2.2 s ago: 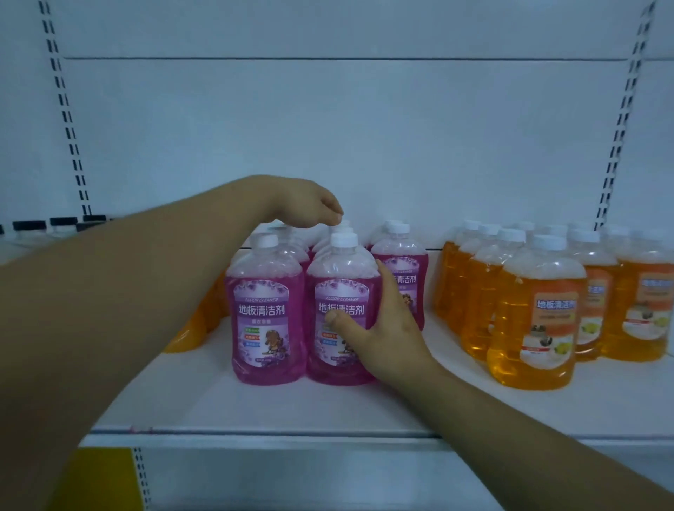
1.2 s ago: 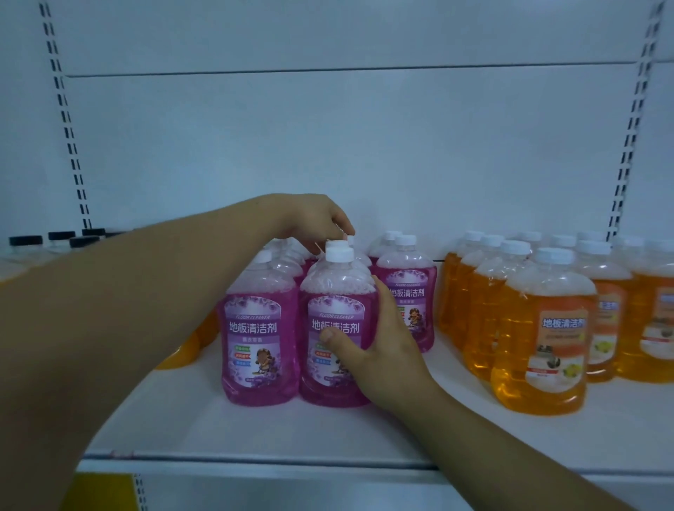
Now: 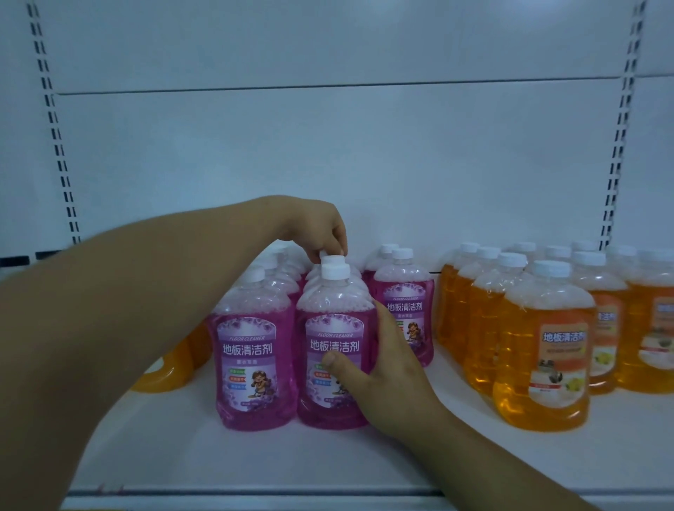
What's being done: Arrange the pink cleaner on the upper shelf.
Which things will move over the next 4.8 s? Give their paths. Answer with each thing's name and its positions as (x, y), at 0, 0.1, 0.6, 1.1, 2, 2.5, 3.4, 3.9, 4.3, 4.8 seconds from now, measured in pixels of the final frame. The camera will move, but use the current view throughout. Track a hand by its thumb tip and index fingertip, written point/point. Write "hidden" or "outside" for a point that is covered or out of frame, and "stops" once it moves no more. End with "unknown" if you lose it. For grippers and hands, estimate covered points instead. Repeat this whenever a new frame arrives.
left hand: (336, 252)/(342, 256) (337, 253)/(342, 257) (339, 239)/(344, 240) (329, 243)/(336, 247) (261, 292)/(224, 258) (282, 375)/(250, 322) (284, 382)/(247, 329) (284, 381)/(251, 328) (283, 383)/(250, 329) (284, 381)/(241, 324)
right hand: (321, 351)/(354, 296) (321, 352)/(354, 295) (322, 349)/(355, 293) (322, 352)/(354, 293) (312, 359)/(366, 283) (315, 358)/(359, 291) (411, 317)/(412, 268) (373, 287)/(406, 251) (369, 276)/(375, 280) (372, 269)/(383, 269)

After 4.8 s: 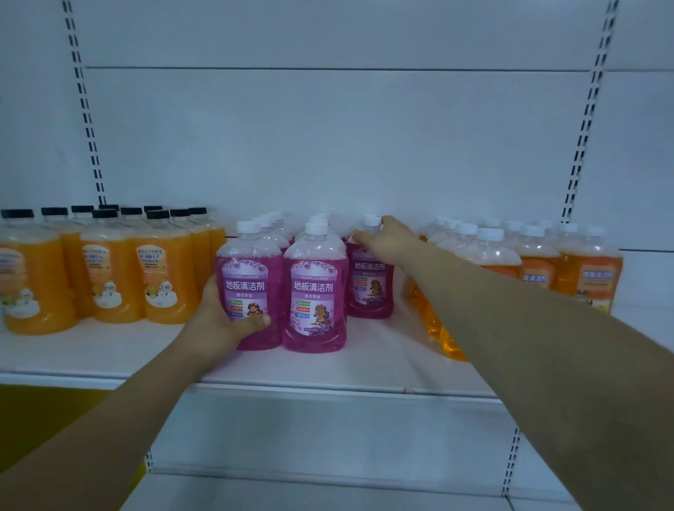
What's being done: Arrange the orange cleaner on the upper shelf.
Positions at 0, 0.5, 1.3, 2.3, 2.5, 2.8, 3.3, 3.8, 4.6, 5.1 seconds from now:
orange floor cleaner bottle: (490, 260) (490, 260) (522, 304) (484, 298) (489, 299) (475, 299) (474, 298) (471, 297) (479, 298) (478, 299)
left hand: (273, 315)/(241, 271) (268, 231)/(248, 190) (518, 289)/(474, 245) (480, 335)/(451, 286) (439, 259)/(442, 256) (432, 252)/(454, 269) (435, 252)/(456, 269) (443, 246)/(452, 251) (470, 215)/(470, 238) (463, 231)/(476, 225)
right hand: (351, 232)/(363, 234) (382, 195)/(404, 168) (554, 239)/(550, 211) (492, 263)/(488, 233) (472, 279)/(496, 232) (464, 287)/(500, 234) (464, 289)/(504, 232) (457, 298)/(502, 236) stops

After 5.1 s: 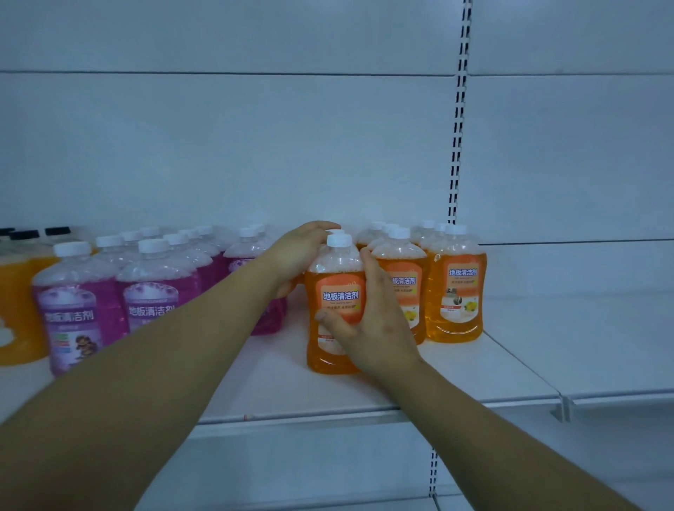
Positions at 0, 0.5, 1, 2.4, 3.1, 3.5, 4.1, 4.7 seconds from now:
left hand: (330, 237)/(345, 230) (342, 211)/(344, 206) (393, 219)/(384, 211) (395, 218)/(398, 223) (396, 222)/(383, 227) (393, 224)/(385, 228) (407, 220)/(384, 229) (380, 210)/(371, 214)
right hand: (315, 309)/(359, 243) (368, 265)/(391, 223) (425, 255)/(441, 213) (408, 272)/(418, 250) (410, 272)/(417, 249) (410, 273)/(418, 249) (409, 271)/(418, 249) (431, 259)/(431, 232)

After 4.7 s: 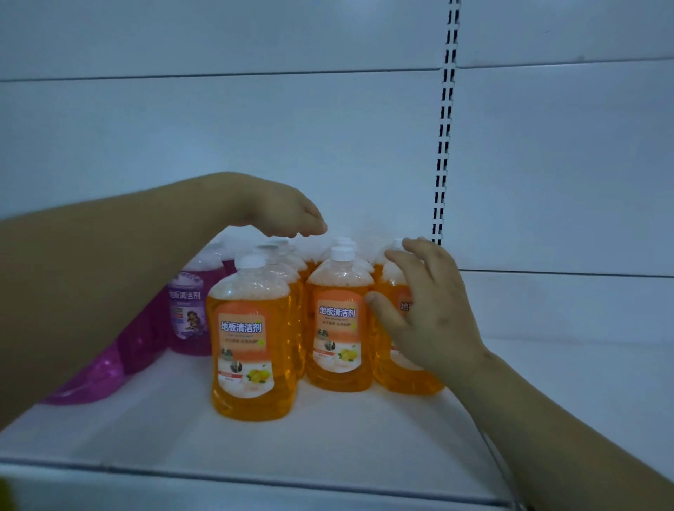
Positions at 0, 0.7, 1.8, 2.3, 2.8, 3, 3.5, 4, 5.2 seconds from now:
left hand: (325, 225)/(325, 228) (323, 250)/(312, 231) (337, 285)/(313, 271) (339, 285)/(310, 269) (345, 287)/(314, 266) (346, 286)/(317, 259) (341, 284)/(318, 258) (373, 243)/(353, 230) (427, 314)/(383, 260)
right hand: (372, 288)/(387, 254) (374, 227)/(385, 218) (330, 238)/(326, 242) (343, 238)/(330, 245) (368, 226)/(371, 231) (373, 217)/(383, 232) (387, 282)/(424, 241) (390, 295)/(427, 258) (412, 224)/(406, 228)

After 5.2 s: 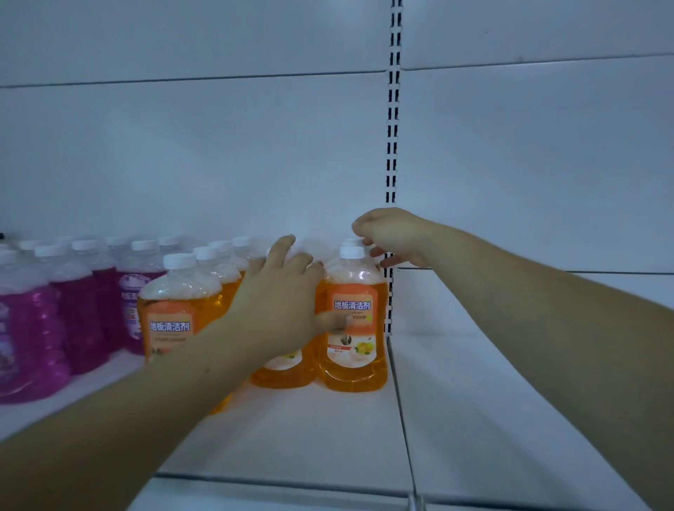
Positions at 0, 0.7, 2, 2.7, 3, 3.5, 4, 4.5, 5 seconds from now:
orange floor cleaner bottle: (182, 328) (182, 328) (182, 328) (182, 328) (182, 328) (182, 341) (184, 336) (174, 340) (158, 340)
orange floor cleaner bottle: (285, 321) (285, 321) (280, 321) (274, 320) (271, 314) stops
left hand: (356, 313)/(324, 261) (354, 307)/(326, 259) (293, 288)/(253, 279) (291, 286)/(250, 281) (284, 273)/(260, 241) (213, 347)/(168, 281) (208, 375)/(204, 318) (142, 282)/(188, 292) (201, 245)/(230, 256)
right hand: (356, 225)/(354, 229) (338, 237)/(350, 243) (272, 228)/(292, 232) (270, 232)/(292, 241) (276, 226)/(304, 237) (269, 299)/(278, 246) (251, 325)/(270, 257) (168, 328)/(222, 269) (148, 305)/(207, 260)

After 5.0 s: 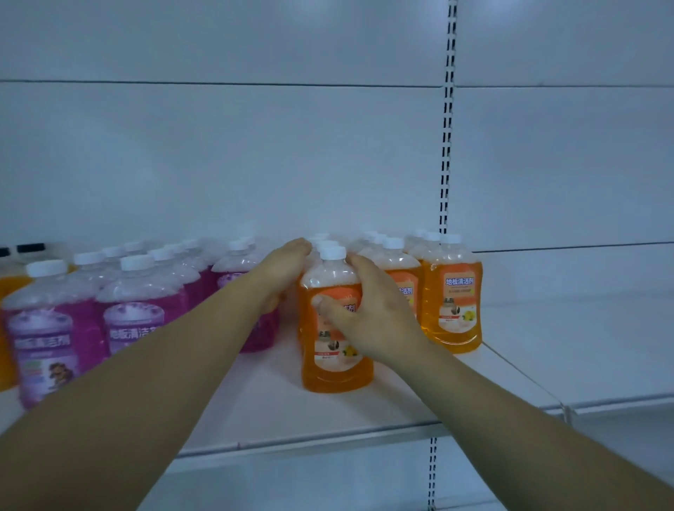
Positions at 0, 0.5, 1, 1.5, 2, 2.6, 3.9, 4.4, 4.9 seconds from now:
orange floor cleaner bottle: (399, 287) (399, 287) (399, 287) (399, 287) (399, 287) (399, 287) (402, 300) stops
left hand: (312, 240)/(322, 250) (314, 247)/(330, 261) (313, 250)/(331, 265) (314, 259)/(322, 254) (316, 273)/(332, 275) (352, 330)/(305, 280) (404, 277)/(377, 241) (404, 275)/(377, 240) (406, 276)/(375, 253)
right hand: (315, 293)/(343, 251) (314, 296)/(339, 253) (314, 297)/(341, 250) (320, 322)/(358, 252) (335, 346)/(374, 264) (429, 319)/(435, 274) (379, 233)/(375, 238) (374, 231)/(378, 240) (377, 229)/(382, 240)

